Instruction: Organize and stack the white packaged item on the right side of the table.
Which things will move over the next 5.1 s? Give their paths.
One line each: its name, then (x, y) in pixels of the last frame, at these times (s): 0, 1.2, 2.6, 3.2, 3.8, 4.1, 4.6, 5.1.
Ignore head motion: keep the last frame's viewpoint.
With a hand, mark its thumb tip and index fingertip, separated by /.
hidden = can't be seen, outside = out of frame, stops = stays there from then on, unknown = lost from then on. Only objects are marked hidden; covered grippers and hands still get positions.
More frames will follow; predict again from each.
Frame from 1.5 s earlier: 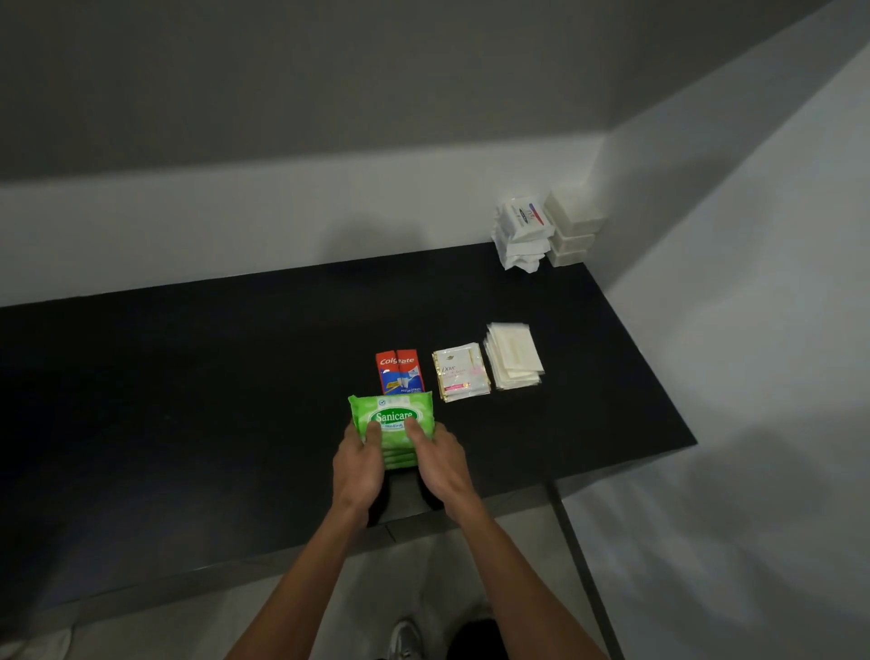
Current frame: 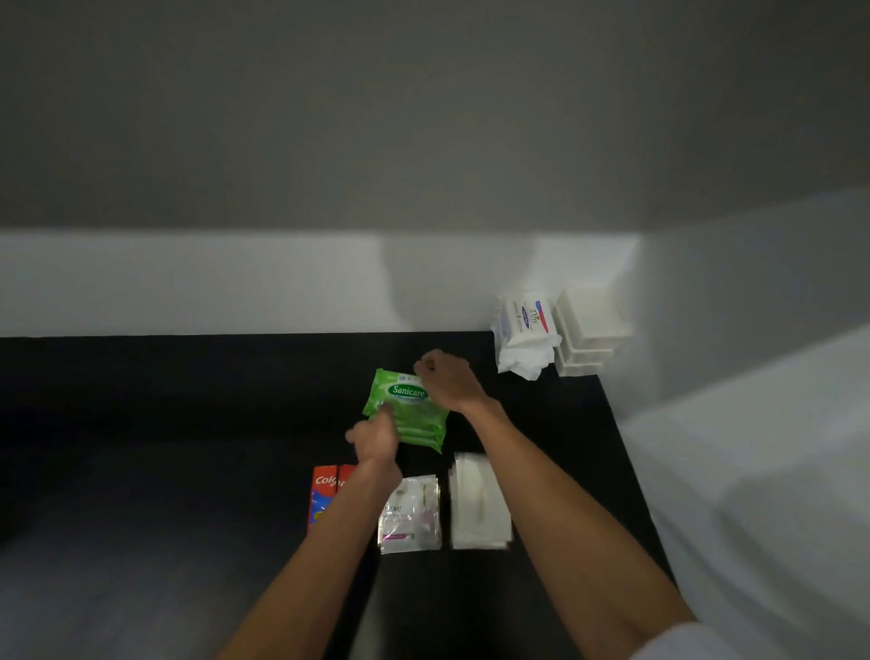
stack of green Sanicare wipes packs: (406, 407) (423, 394) (457, 338) stops
left hand: (392, 405)/(379, 425) (417, 383)/(426, 389) (451, 348)/(463, 346) (452, 348)/(469, 348) (454, 348)/(466, 351) (452, 350)/(465, 350) (452, 349)/(464, 350) (453, 347)/(461, 357)
right hand: (418, 364)/(421, 379) (437, 384)/(422, 391) (467, 329)/(465, 342) (480, 345)/(473, 349) (477, 339)/(481, 336) (472, 347)/(482, 342) (476, 352)/(482, 349) (472, 352)/(485, 334)

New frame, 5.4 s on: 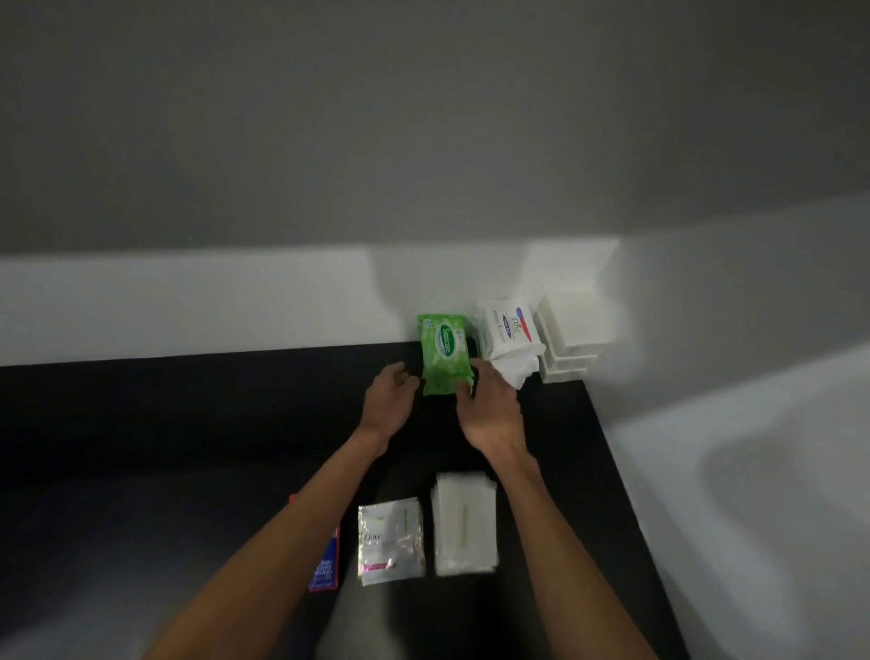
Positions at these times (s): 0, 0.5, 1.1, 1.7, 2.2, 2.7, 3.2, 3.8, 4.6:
stack of plain white packets: (465, 524) (465, 524) (472, 510) (484, 491) (495, 491) (488, 487) (508, 489) (482, 459) (386, 426)
left hand: (414, 378)/(402, 365) (432, 502)/(425, 476) (467, 538)/(423, 480) (479, 522)/(465, 468) (485, 517)/(482, 474) (499, 517)/(497, 467) (499, 518)/(497, 474) (491, 477)/(460, 461) (370, 431)/(371, 423)
right hand: (463, 381)/(469, 362) (496, 481)/(507, 462) (477, 536)/(470, 525) (487, 523)/(496, 482) (496, 527)/(526, 462) (505, 520)/(508, 455) (506, 521)/(524, 472) (493, 477)/(498, 455) (403, 439)/(408, 417)

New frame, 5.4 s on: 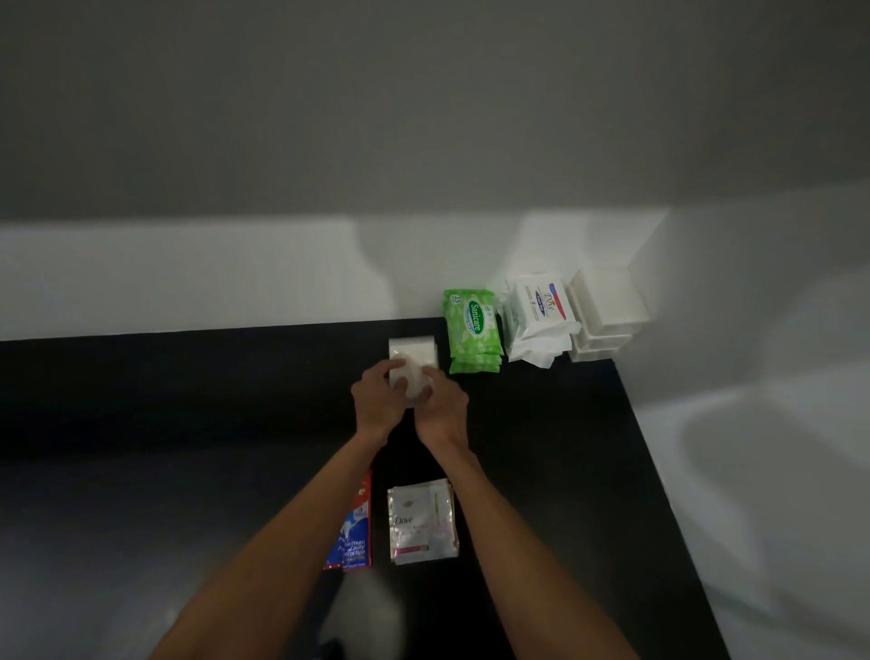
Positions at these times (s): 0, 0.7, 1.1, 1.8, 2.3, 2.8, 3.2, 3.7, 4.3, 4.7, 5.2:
stack of plain white packets: (413, 365) (408, 332) (407, 332) (411, 332) stops
stack of silver Dove sachets: (423, 521) (423, 521) (423, 521) (423, 521) (423, 521) (423, 521) (423, 521) (421, 524) (426, 522) (432, 513) (439, 507)
left hand: (399, 381)/(401, 363) (394, 343)/(396, 329) (396, 347)/(397, 328) (393, 347)/(398, 347) (393, 347)/(398, 350) (397, 342)/(397, 343) (386, 407)/(378, 385) (401, 521)/(381, 487) (413, 519)/(416, 497) (421, 523)/(422, 477) (419, 516)/(425, 483)
right hand: (432, 381)/(424, 373) (401, 358)/(415, 352) (412, 353)/(419, 339) (419, 354)/(430, 345) (414, 362)/(434, 332) (414, 381)/(426, 334) (442, 420)/(445, 398) (451, 508)/(469, 490) (440, 534)/(451, 511) (447, 538)/(455, 478) (445, 526)/(471, 473)

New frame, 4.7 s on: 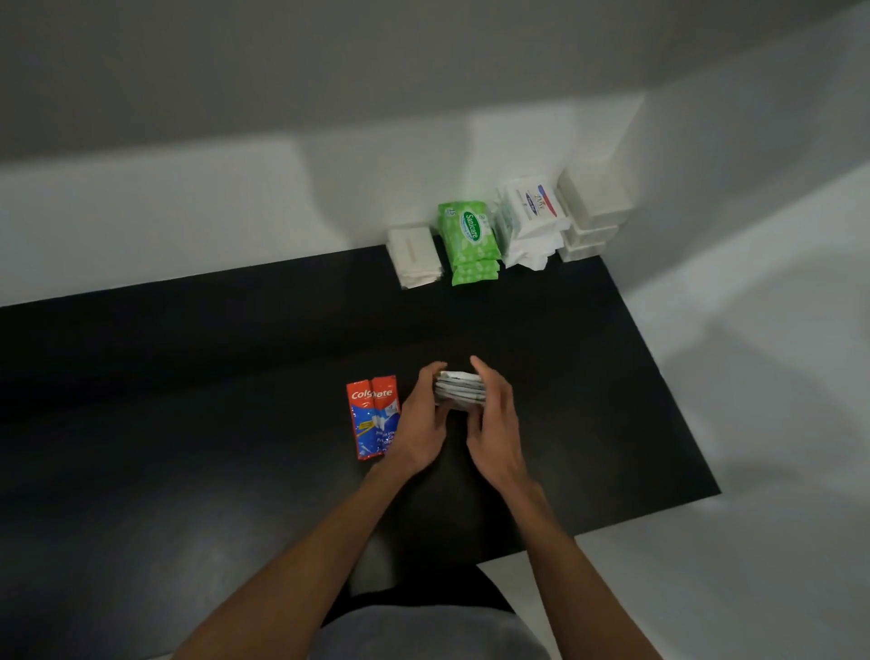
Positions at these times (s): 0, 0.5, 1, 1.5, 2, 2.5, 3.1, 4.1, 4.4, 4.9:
stack of silver Dove sachets: (459, 389) (463, 387) (460, 372) (405, 327) (372, 317) (354, 303) (346, 265) (346, 259) stops
left hand: (448, 405)/(444, 368) (445, 402)/(446, 374) (446, 386)/(430, 367) (393, 337)/(378, 330) (356, 331)/(347, 320) (338, 316)/(324, 301) (347, 285)/(333, 269) (353, 288)/(336, 254) (352, 291)/(334, 256) (341, 275)/(339, 253)
right hand: (473, 413)/(475, 359) (470, 404)/(489, 354) (475, 380)/(489, 362) (414, 329)/(419, 320) (388, 328)/(392, 311) (374, 312)/(373, 297) (354, 290)/(367, 264) (353, 287)/(369, 241) (362, 274)/(367, 254) (367, 293)/(370, 272)

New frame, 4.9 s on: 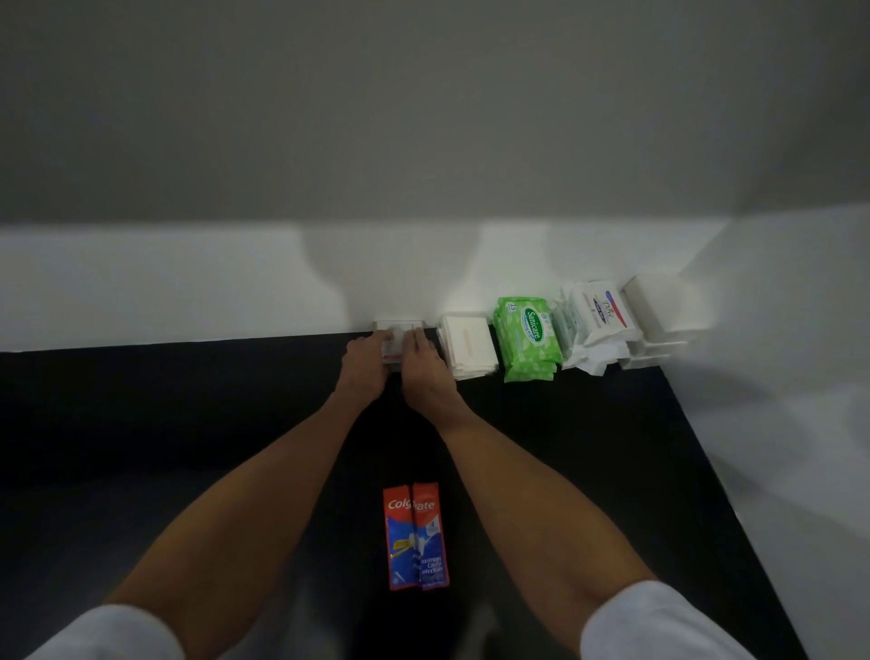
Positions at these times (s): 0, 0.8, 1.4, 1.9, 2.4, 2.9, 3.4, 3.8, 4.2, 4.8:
red and blue Colgate sachets: (416, 536) (416, 536) (414, 534) (413, 524) (402, 530) (352, 481) (334, 422) (333, 385) (332, 364) (329, 362)
left hand: (390, 361)/(389, 336) (385, 404)/(377, 374) (401, 554)/(394, 522) (410, 563)/(401, 522) (404, 587)/(392, 534) (353, 538)/(340, 485) (336, 463)/(332, 421) (337, 422)/(334, 391) (336, 396)/(337, 372) (333, 395)/(330, 375)
right hand: (413, 381)/(417, 357) (421, 386)/(423, 361) (443, 550)/(453, 517) (428, 542)/(441, 500) (416, 546)/(425, 499) (358, 499)/(379, 464) (347, 436)/(354, 419) (339, 399)/(352, 383) (335, 381)/(347, 365) (324, 388)/(341, 360)

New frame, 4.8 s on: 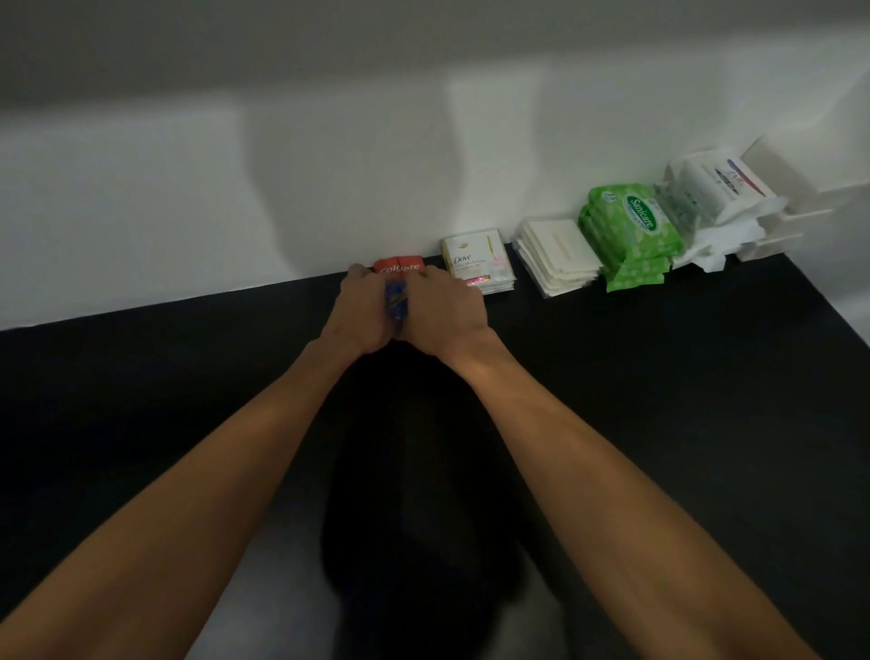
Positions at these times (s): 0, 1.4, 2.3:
right hand: (399, 319)/(413, 285) (422, 332)/(416, 287) (414, 334)/(410, 290)

